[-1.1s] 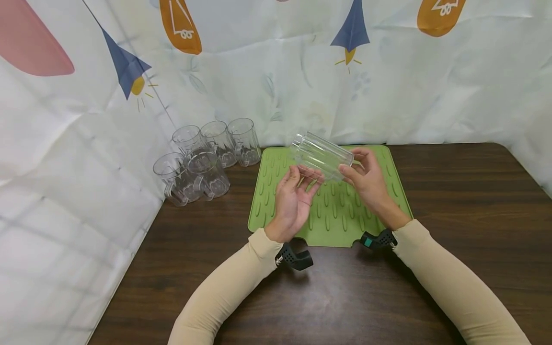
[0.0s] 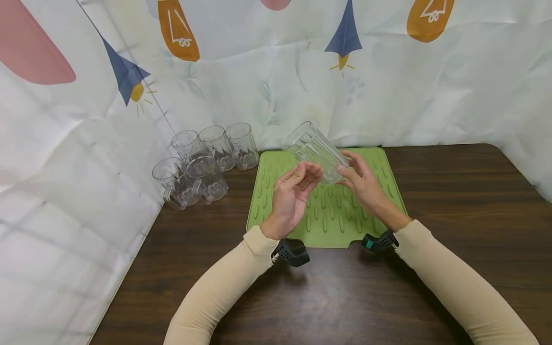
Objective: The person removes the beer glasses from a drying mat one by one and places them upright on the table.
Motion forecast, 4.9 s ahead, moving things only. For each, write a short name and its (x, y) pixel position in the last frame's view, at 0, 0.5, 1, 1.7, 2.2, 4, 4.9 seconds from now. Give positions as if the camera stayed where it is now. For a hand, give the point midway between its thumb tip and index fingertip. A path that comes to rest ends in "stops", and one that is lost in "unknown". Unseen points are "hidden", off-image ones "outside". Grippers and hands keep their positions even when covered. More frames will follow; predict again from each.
clear beer glass with handle: (317, 152) (307, 157) (287, 158) (269, 161) (257, 165) (235, 178) (234, 177)
left hand: (300, 164) (293, 166) (276, 170) (256, 176) (241, 179) (220, 190) (218, 190)
right hand: (334, 157) (352, 160) (366, 169) (377, 189) unknown

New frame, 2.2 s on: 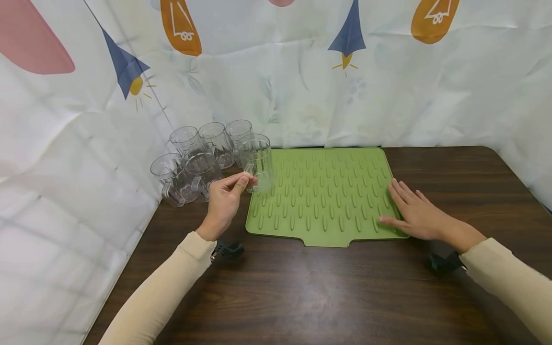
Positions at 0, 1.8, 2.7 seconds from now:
clear beer glass with handle: (259, 163) (236, 176) (235, 175)
left hand: (242, 176) (221, 188) (218, 188)

